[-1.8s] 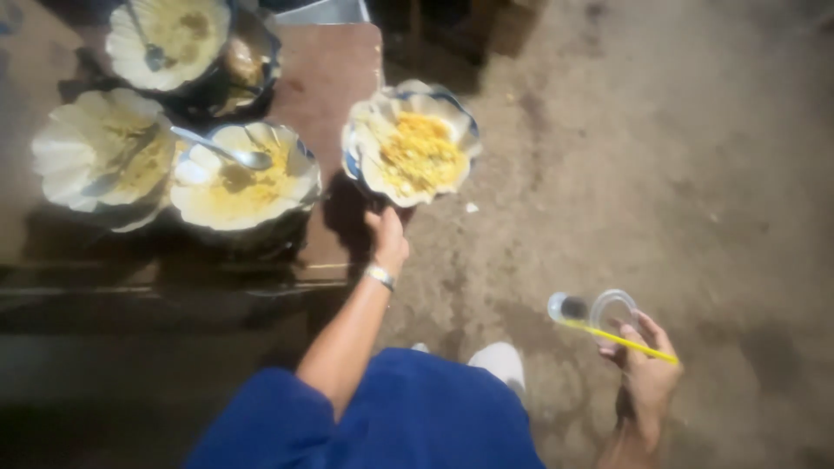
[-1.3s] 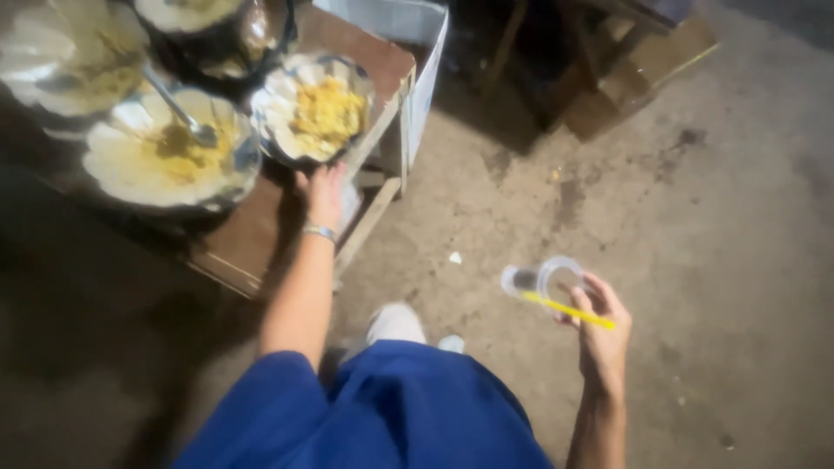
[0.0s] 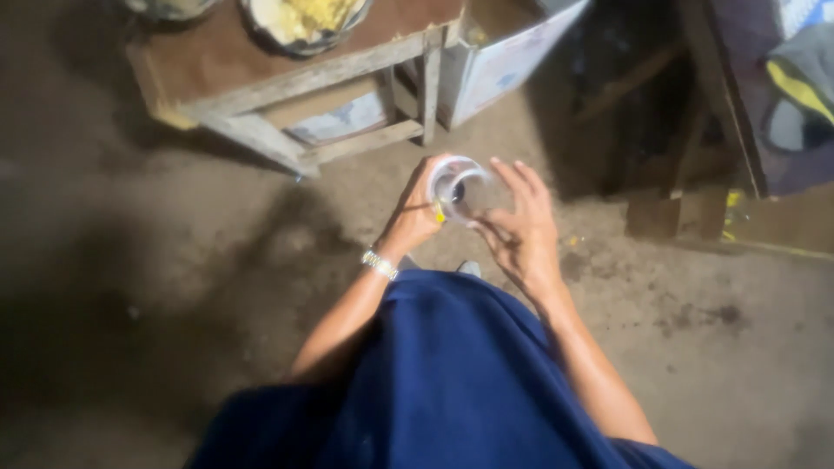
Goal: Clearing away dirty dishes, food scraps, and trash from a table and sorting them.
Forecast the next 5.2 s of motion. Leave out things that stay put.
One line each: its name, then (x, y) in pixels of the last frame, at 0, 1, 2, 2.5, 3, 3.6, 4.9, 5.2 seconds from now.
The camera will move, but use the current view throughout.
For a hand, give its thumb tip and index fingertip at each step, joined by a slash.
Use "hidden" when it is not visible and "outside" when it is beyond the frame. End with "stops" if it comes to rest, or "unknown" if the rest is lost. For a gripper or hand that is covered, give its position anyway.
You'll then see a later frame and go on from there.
clear plastic cup: (452, 186) (444, 241) (476, 254) (304, 253) (349, 247) (474, 234) (468, 33) (468, 33)
clear plastic cup with dark residue: (472, 195) (566, 208) hidden hidden hidden hidden hidden hidden
yellow drinking straw: (440, 214) (426, 269) (561, 206) (610, 205) (606, 199) (499, 233) (578, 129) (628, 197)
left hand: (462, 212)/(454, 161) (478, 252)/(432, 219) (509, 266)/(466, 219) (260, 256)/(301, 232) (377, 254)/(333, 240) (493, 264)/(457, 212) (431, 91)/(415, 52) (509, 115)/(513, 103)
right hand: (472, 229)/(470, 212) (573, 211)/(575, 205) (534, 220)/(524, 219) (609, 197)/(603, 195) (595, 196)/(585, 190) (503, 250)/(494, 237) (556, 134)/(559, 141) (631, 191)/(621, 192)

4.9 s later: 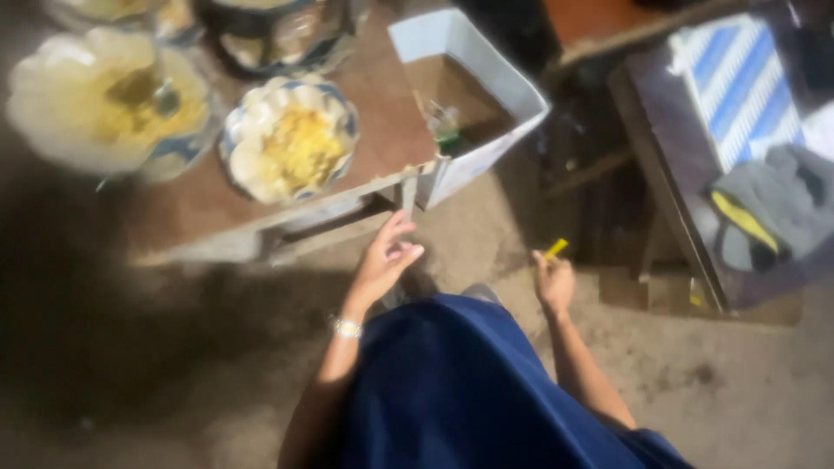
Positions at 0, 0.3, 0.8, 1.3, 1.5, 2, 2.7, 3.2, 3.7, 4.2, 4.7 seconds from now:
yellow drinking straw: (555, 249) (608, 312) (718, 364) hidden hidden hidden hidden hidden hidden hidden hidden
brown cardboard box: (704, 297) (704, 297) (704, 297) (704, 297) (704, 297) (704, 297) (731, 292) (682, 354) (587, 315) (565, 321) (565, 321)
left hand: (418, 250)/(400, 209) (493, 262)/(495, 244) (634, 293)/(630, 280) (618, 297)/(608, 282) (617, 304)/(608, 287) (556, 324)/(546, 309) (549, 427)/(538, 411) (551, 405)/(547, 402) (471, 362)/(468, 354) (489, 376)/(484, 358) (507, 352)/(510, 350)
right hand: (536, 254)/(538, 258) (610, 307)/(601, 306) (723, 358)/(714, 368) (681, 342)/(675, 344) (619, 345)/(612, 346) (659, 338)/(660, 343) (674, 311)/(686, 310) (638, 367)/(636, 362) (545, 319)/(547, 314) (516, 367)/(512, 358) (598, 389)/(599, 377)

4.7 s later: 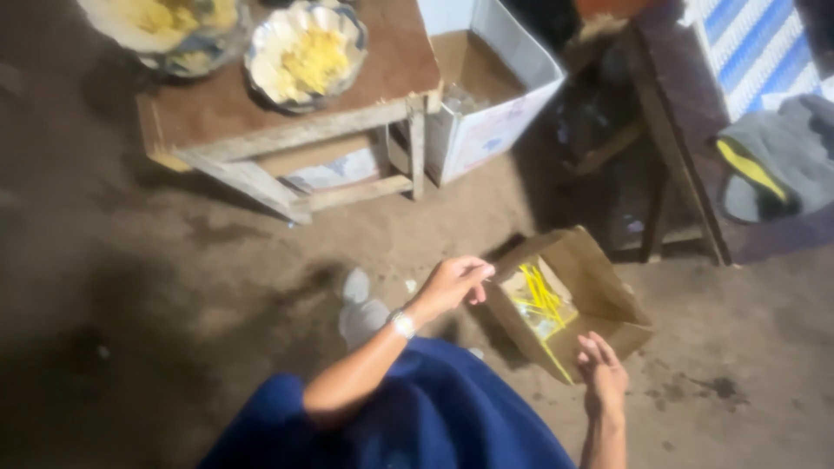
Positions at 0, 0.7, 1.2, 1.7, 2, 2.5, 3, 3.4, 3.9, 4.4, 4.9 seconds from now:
paper liner with yellow rice scraps: (305, 59) (305, 59) (305, 59) (314, 63) (322, 73) (345, 88) (424, 135) (437, 148) (445, 150) (468, 182) (496, 195)
blue scalloped plastic bowl: (305, 57) (305, 57) (305, 57) (302, 51) (305, 56) (325, 63) (416, 117) (444, 147) (451, 156) (457, 179) (472, 190)
left hand: (486, 270)/(490, 273) (308, 179)/(317, 178) (253, 81)/(250, 67) (258, 77)/(263, 66) (246, 67)/(257, 59) (265, 79)/(284, 82) (360, 130)/(380, 131) (392, 159)/(410, 164) (404, 173)/(419, 181) (411, 186)/(431, 189) (424, 198)/(440, 202)
right hand: (585, 343)/(589, 333) (422, 206)/(422, 222) (350, 94)/(355, 92) (338, 60)/(342, 59) (345, 72)/(341, 73) (368, 91)/(361, 85) (440, 155)/(456, 158) (437, 165)/(443, 160) (402, 156)/(415, 153) (454, 202)/(471, 180) (490, 217)/(498, 198)

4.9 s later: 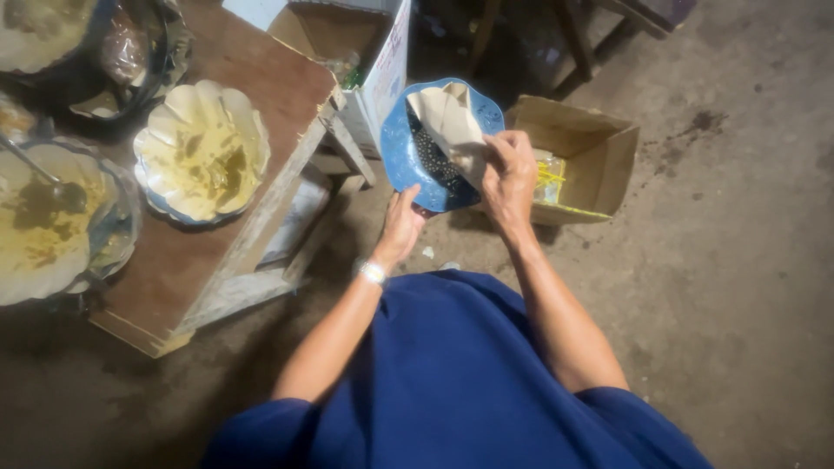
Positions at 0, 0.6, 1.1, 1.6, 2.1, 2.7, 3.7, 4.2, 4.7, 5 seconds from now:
paper liner with yellow rice scraps: (452, 130) (490, 123) (588, 114) (528, 172) stops
blue scalloped plastic bowl: (442, 145) (460, 153) (484, 148) (455, 155) (455, 170) (545, 180) (278, 94) stops
paper liner with yellow sauce stains: (202, 151) (202, 151) (202, 151) (202, 151) (202, 151) (202, 151) (231, 180) (229, 179) (232, 173) (246, 164)
blue scalloped plastic bowl: (201, 158) (201, 158) (201, 158) (201, 158) (201, 158) (201, 158) (215, 194) (202, 198) stops
left hand: (414, 186)/(427, 177) (440, 194)/(447, 185) (445, 181)/(456, 179) (427, 190)/(438, 186) (416, 190)/(427, 186) (334, 180)/(343, 171) (223, 248)/(223, 242) (218, 252)/(204, 252) (205, 250)/(180, 252) (205, 248)/(179, 250)
right hand: (489, 156)/(484, 136) (539, 153)/(534, 139) (657, 148)/(652, 125) (595, 167)/(599, 156) (510, 177)/(496, 173) (580, 202)/(569, 205) (327, 96)/(329, 95) (267, 161)/(271, 156) (262, 162)/(255, 150) (275, 158)/(269, 153)

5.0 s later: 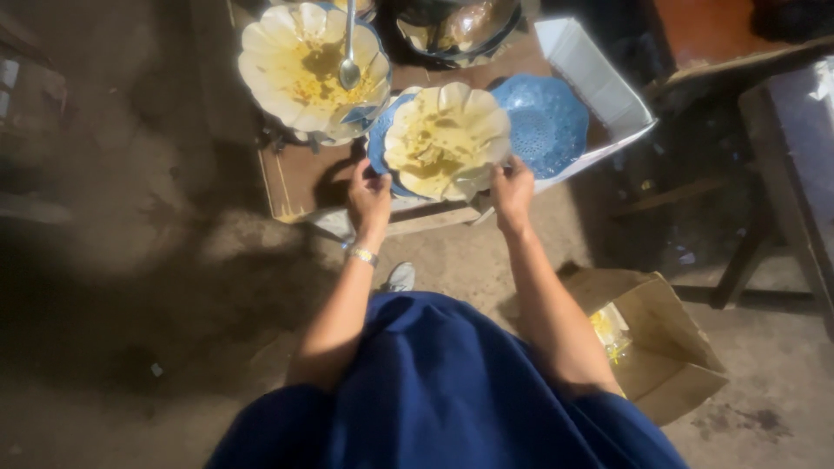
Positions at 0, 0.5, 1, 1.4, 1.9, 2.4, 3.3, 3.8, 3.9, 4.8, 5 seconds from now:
paper liner with yellow sauce stains: (447, 142) (439, 143) (461, 141) (551, 176) (658, 320) (609, 329) stops
blue scalloped plastic bowl: (427, 145) (430, 147) (442, 144) (545, 180) (617, 264) (609, 263) (584, 161) (532, 117) stops
paper liner with brown stains and red speck: hidden hidden hidden (425, 137) (425, 137) (425, 137) (425, 137) (425, 137) (425, 137) (457, 139) (476, 142)
metal spoon: hidden hidden hidden (416, 142) (416, 142) (416, 142) (416, 142) (416, 142) (416, 142) (443, 144) (468, 144)
left hand: (388, 176)/(370, 160) (387, 173)/(372, 157) (404, 182)/(389, 155) (498, 200)/(502, 169) (572, 261)/(577, 232) (564, 264)/(571, 236) (502, 201)/(504, 198) (374, 191)/(364, 176) (374, 186)/(365, 169) (417, 184)/(397, 163) (439, 189)/(419, 164)
right hand: (496, 165)/(493, 157) (486, 169)/(484, 160) (511, 173)/(507, 166) (603, 233)/(602, 225) (674, 381)/(679, 380) (638, 387)/(638, 383) (610, 204)/(603, 206) (520, 168)/(511, 176) (493, 170)/(485, 171) (506, 184)/(523, 151) (503, 178)/(509, 162)

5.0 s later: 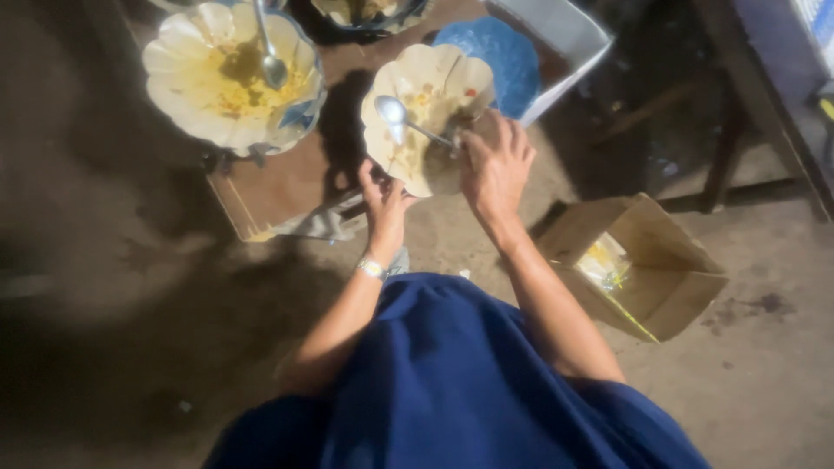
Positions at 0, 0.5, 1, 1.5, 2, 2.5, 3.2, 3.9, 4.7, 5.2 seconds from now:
paper liner with brown stains and red speck: (427, 120) (456, 128) (427, 139) (392, 141) (390, 188) (408, 199) (583, 237) (617, 266) stops
blue scalloped plastic bowl: hidden hidden (422, 149) (390, 151) (388, 210) (401, 218) (572, 243) (597, 253) (546, 126) (473, 74)
metal spoon: (418, 126) (445, 132) (490, 85) (446, 87) (415, 101) (385, 134) stops
left hand: (401, 179)/(376, 157) (422, 182)/(397, 157) (378, 189)/(362, 168) (354, 197)/(336, 178) (321, 229)/(321, 211) (335, 232)/(337, 216) (524, 223)/(527, 201) (542, 231)/(546, 207) (489, 166)/(485, 145) (361, 153)/(362, 139)
right hand: (462, 154)/(464, 136) (478, 169)/(483, 156) (499, 138)/(495, 131) (455, 136)/(457, 136) (441, 150)/(432, 145) (461, 166)/(452, 154) (596, 272)/(588, 264) (611, 284)/(607, 281) (582, 162)/(584, 149) (514, 111)/(531, 96)

